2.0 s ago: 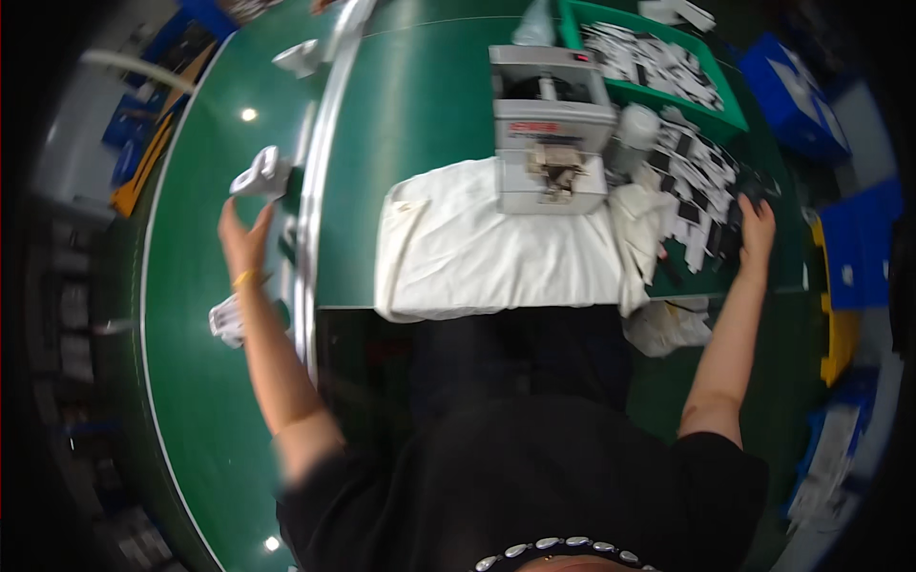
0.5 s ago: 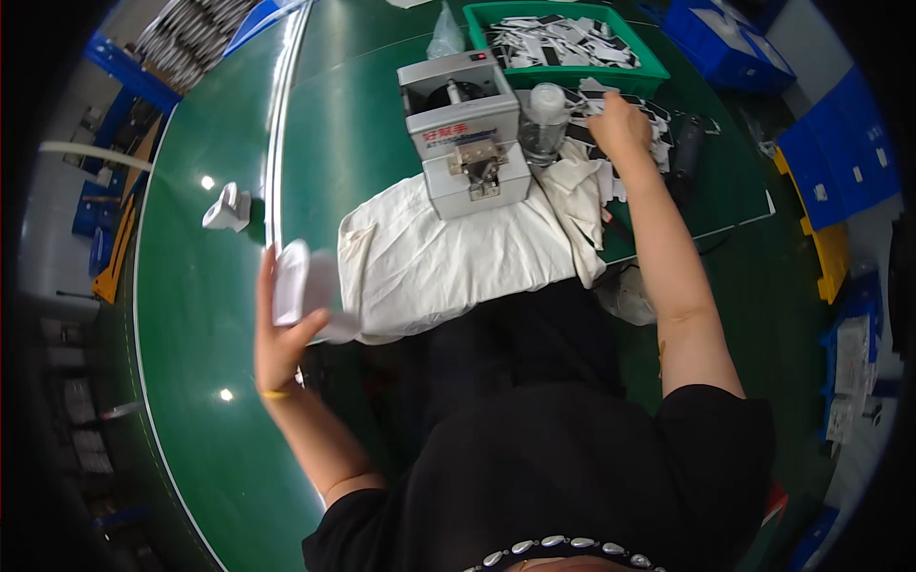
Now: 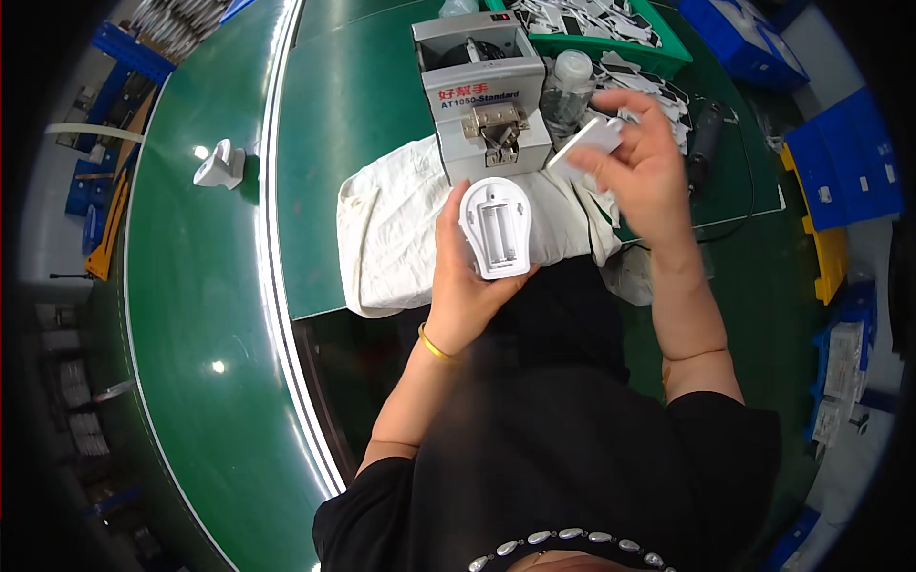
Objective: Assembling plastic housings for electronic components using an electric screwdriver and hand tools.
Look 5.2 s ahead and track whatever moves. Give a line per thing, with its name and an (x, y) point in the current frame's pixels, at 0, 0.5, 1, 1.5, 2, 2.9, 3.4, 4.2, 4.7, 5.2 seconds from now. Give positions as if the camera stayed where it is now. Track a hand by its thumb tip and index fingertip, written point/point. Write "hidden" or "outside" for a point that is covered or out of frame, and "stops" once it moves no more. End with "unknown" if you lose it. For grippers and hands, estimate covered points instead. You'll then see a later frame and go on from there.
white toilet-shaped plastic housing: (495, 229) (507, 238) (513, 239) (506, 249) (515, 254) (506, 250) (502, 252) (497, 249) stops
white plastic battery cover: (585, 144) (519, 250) (520, 268) (508, 260) (520, 265) (526, 268) stops
dark gray electric screwdriver: (704, 146) (704, 146) (704, 146) (704, 146) (705, 154) (487, 62) (598, 117) (596, 122) (569, 109) (577, 97)
left hand: (529, 269)/(463, 186) (540, 278)/(486, 197) (511, 257)/(474, 185) (544, 308)/(481, 190) (542, 297)/(519, 221) (543, 295)/(532, 234) (543, 292)/(535, 235) unknown
right hand: (589, 138)/(593, 90) (522, 241)/(515, 198) (523, 247)/(528, 163) (594, 166)/(593, 127) (701, 117)/(693, 116) (454, 63)/outside (489, 176)/(510, 147) (515, 169)/(537, 106) (507, 167)/(518, 101) (511, 157)/(525, 95)

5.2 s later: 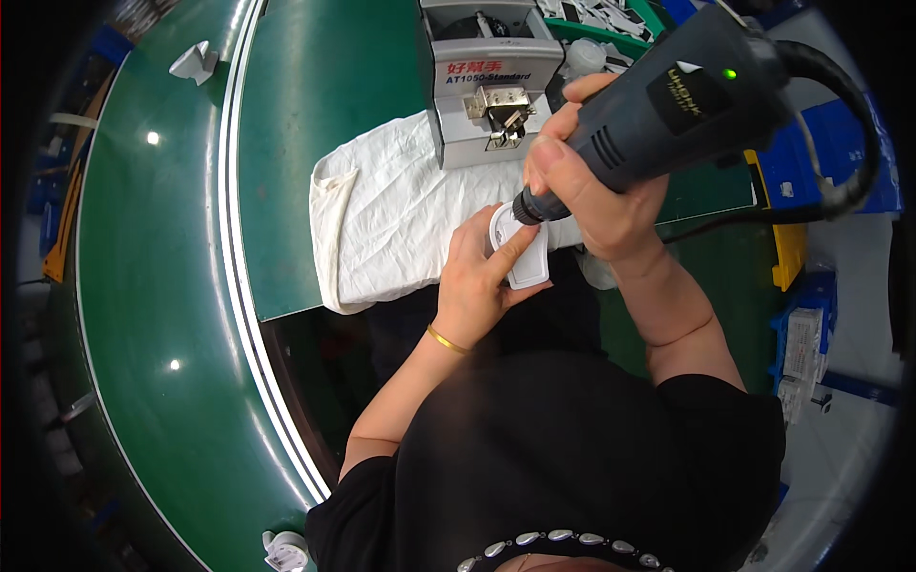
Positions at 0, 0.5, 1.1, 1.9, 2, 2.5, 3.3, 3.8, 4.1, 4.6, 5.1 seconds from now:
white toilet-shaped plastic housing: (520, 246) (563, 261) (511, 294) (188, 192) stops
white toilet-shaped plastic housing: (285, 551) (285, 551) (285, 551) (285, 551) (281, 544) (268, 516) (464, 202) (497, 232) (485, 237) (487, 242) (476, 236)
white plastic battery cover: hidden hidden hidden hidden hidden hidden (542, 216) (527, 174) (546, 238) (556, 244) (537, 319)
dark gray electric screwdriver: (661, 114) (735, 120) (682, 142) (689, 137) stops
left hand: (538, 282)/(535, 225) (529, 285)/(541, 228) (458, 270)/(491, 248) (180, 322)/(147, 328) (180, 406)/(158, 415) (218, 476)/(216, 467) (416, 196)/(449, 161) (513, 260)/(471, 183) (531, 295)/(487, 192) (530, 294)/(481, 196) (462, 258)/(492, 225)
right hand: (544, 150)/(567, 86) (709, 90)/(720, 90) (672, 111)/(676, 111) (679, 127)/(694, 112) (672, 123)/(685, 107) (587, 105)/(580, 86) (551, 225)/(557, 162) (542, 180)/(540, 130) (555, 208)/(544, 170) (565, 222)/(555, 195) (513, 283)/(520, 280)

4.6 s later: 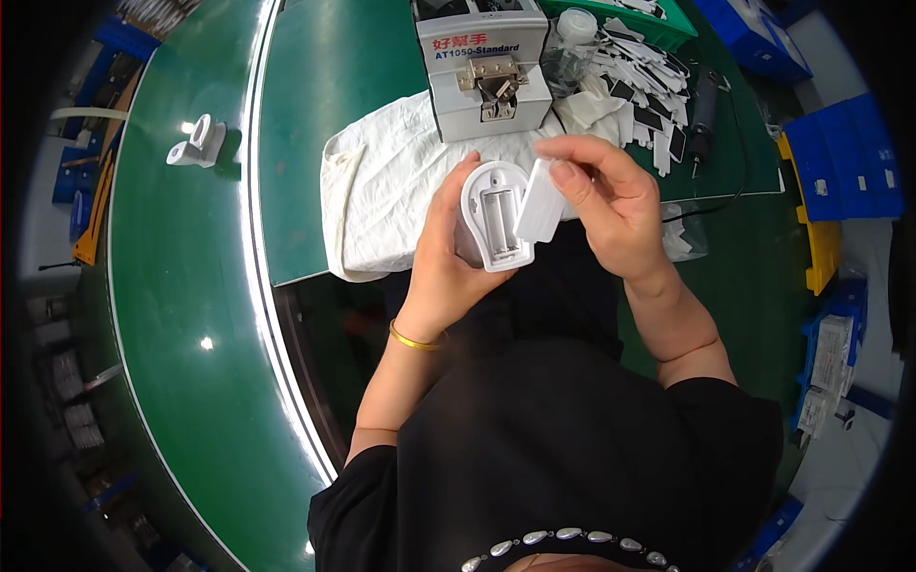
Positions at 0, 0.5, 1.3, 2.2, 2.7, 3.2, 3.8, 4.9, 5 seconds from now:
white toilet-shaped plastic housing: (497, 216) (483, 209) (456, 222) (368, 262) (282, 267) (301, 285) (331, 286) (339, 323) (341, 327)
white plastic battery cover: (540, 202) (531, 286) (575, 151) stops
black utility knife: (636, 171) (636, 171) hidden (564, 213) (408, 265) (377, 294) (392, 297) (412, 341) (415, 336)
left hand: (526, 261)/(472, 161) (459, 223)/(474, 184) (498, 249)/(426, 177) (385, 276)/(327, 240) (309, 291)/(258, 252) (312, 295)/(265, 251) (312, 287)/(283, 238) (320, 332)/(303, 283) (322, 339)/(306, 291)
right hand: (548, 180)/(537, 153) (507, 248)/(517, 247) (612, 118)/(613, 107) (585, 231)/(566, 203) (445, 273)/(413, 248) (421, 283)/(361, 272) (438, 280)/(381, 274) (445, 331)/(395, 330) (448, 329)/(398, 329)

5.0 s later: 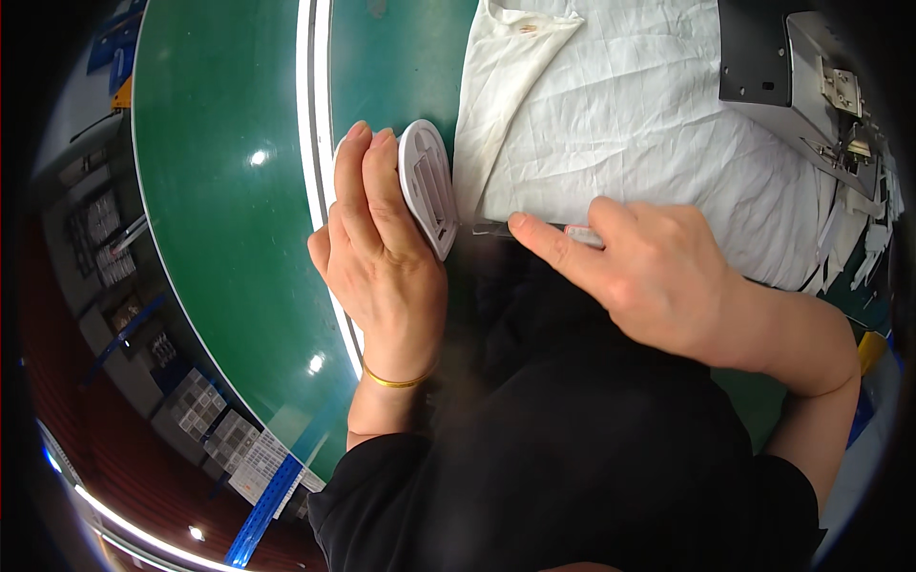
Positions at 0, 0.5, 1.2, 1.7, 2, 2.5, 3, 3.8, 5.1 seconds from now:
white toilet-shaped plastic housing: (426, 189) (422, 225) (429, 261) (436, 286) (445, 302) (453, 311) (393, 441) (477, 463) (437, 230)
black utility knife: (537, 230) (522, 271) (522, 298) (532, 315) (537, 336) (547, 341) (620, 320) (621, 401) (556, 270)
left hand: (391, 203)/(379, 129) (397, 230)/(372, 176) (406, 262)/(386, 221) (416, 285)/(393, 250) (420, 295)/(404, 268) (428, 306)/(411, 280) (494, 400)/(286, 443) (517, 393)/(395, 516) (402, 233)/(386, 172)
right hand: (598, 250)/(527, 226) (587, 281)/(515, 266) (576, 305)/(515, 294) (582, 324)/(524, 316) (591, 341)/(531, 335) (599, 345)/(543, 338) (646, 389)/(615, 320) (543, 457)/(583, 432) (624, 278)/(558, 268)

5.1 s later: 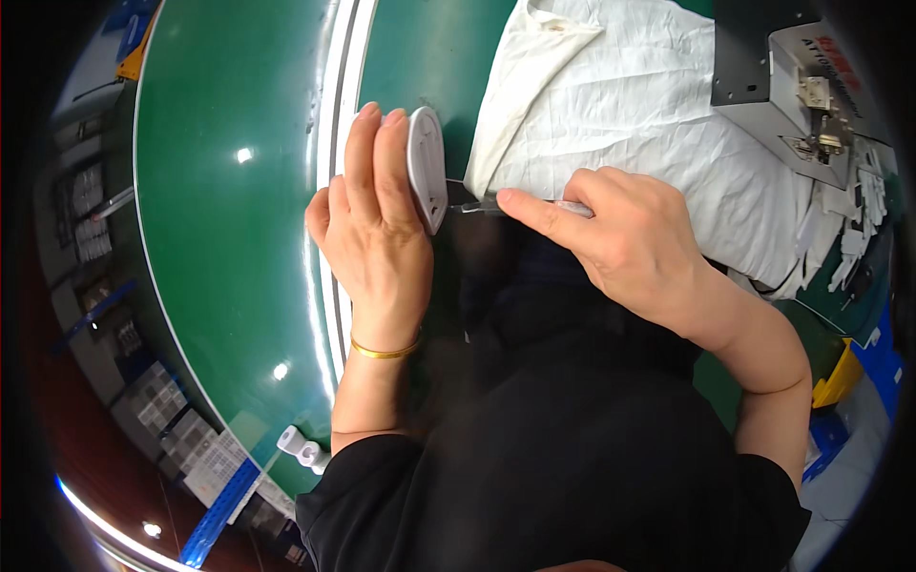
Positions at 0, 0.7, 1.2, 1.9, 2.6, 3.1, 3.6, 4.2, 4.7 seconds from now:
white toilet-shaped plastic housing: (425, 169) (437, 138) (448, 133) (466, 136) (572, 230) (754, 250) (776, 278) (745, 252) (529, 205)
black utility knife: (518, 206) (525, 173) (531, 168) (556, 165) (820, 156) (839, 231) (822, 243) (837, 251) (696, 271)
left hand: (395, 174)/(396, 114) (422, 152)/(421, 81) (425, 139)/(432, 77) (426, 142)/(448, 75) (654, 283)/(501, 84) (738, 257)/(806, 162) (741, 238)/(830, 229) (737, 272)/(788, 156) (485, 206)/(495, 137)
right hand: (576, 219)/(520, 200) (566, 192)/(513, 166) (575, 182)/(523, 160) (598, 179)/(555, 153) (828, 220)/(824, 175) (808, 293)/(810, 243) (751, 301)/(788, 264) (807, 326)/(822, 253) (712, 293)/(712, 254)

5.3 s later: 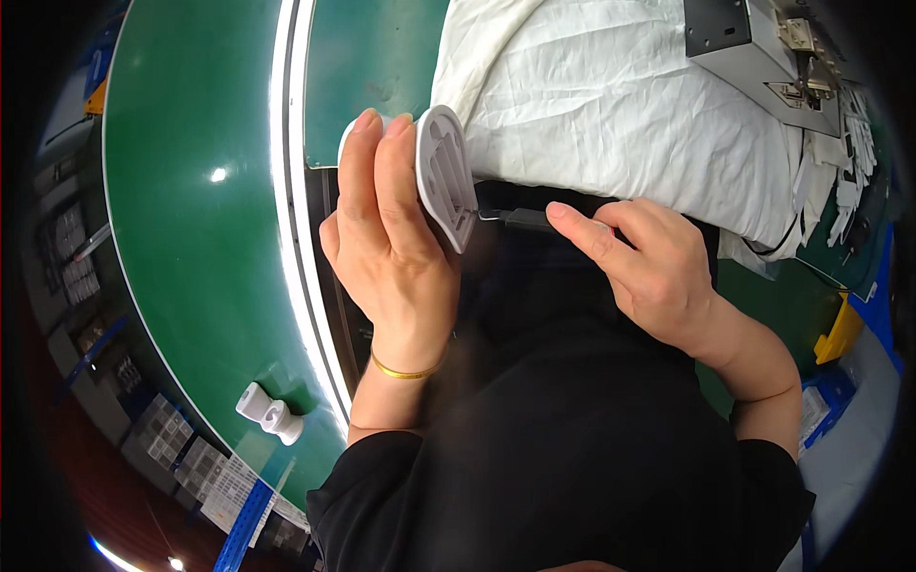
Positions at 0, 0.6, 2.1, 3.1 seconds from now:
white toilet-shaped plastic housing: (444, 176) (453, 172) (445, 179) (406, 252)
black utility knife: (535, 220) (553, 209) (559, 243) (571, 154)
left hand: (427, 193)/(390, 120) (430, 182)/(409, 104) (445, 181)/(387, 134) (455, 204)/(282, 270)
right hand: (612, 239)/(561, 212) (628, 222)/(574, 198) (590, 238)/(549, 233) (506, 249)/(555, 226)

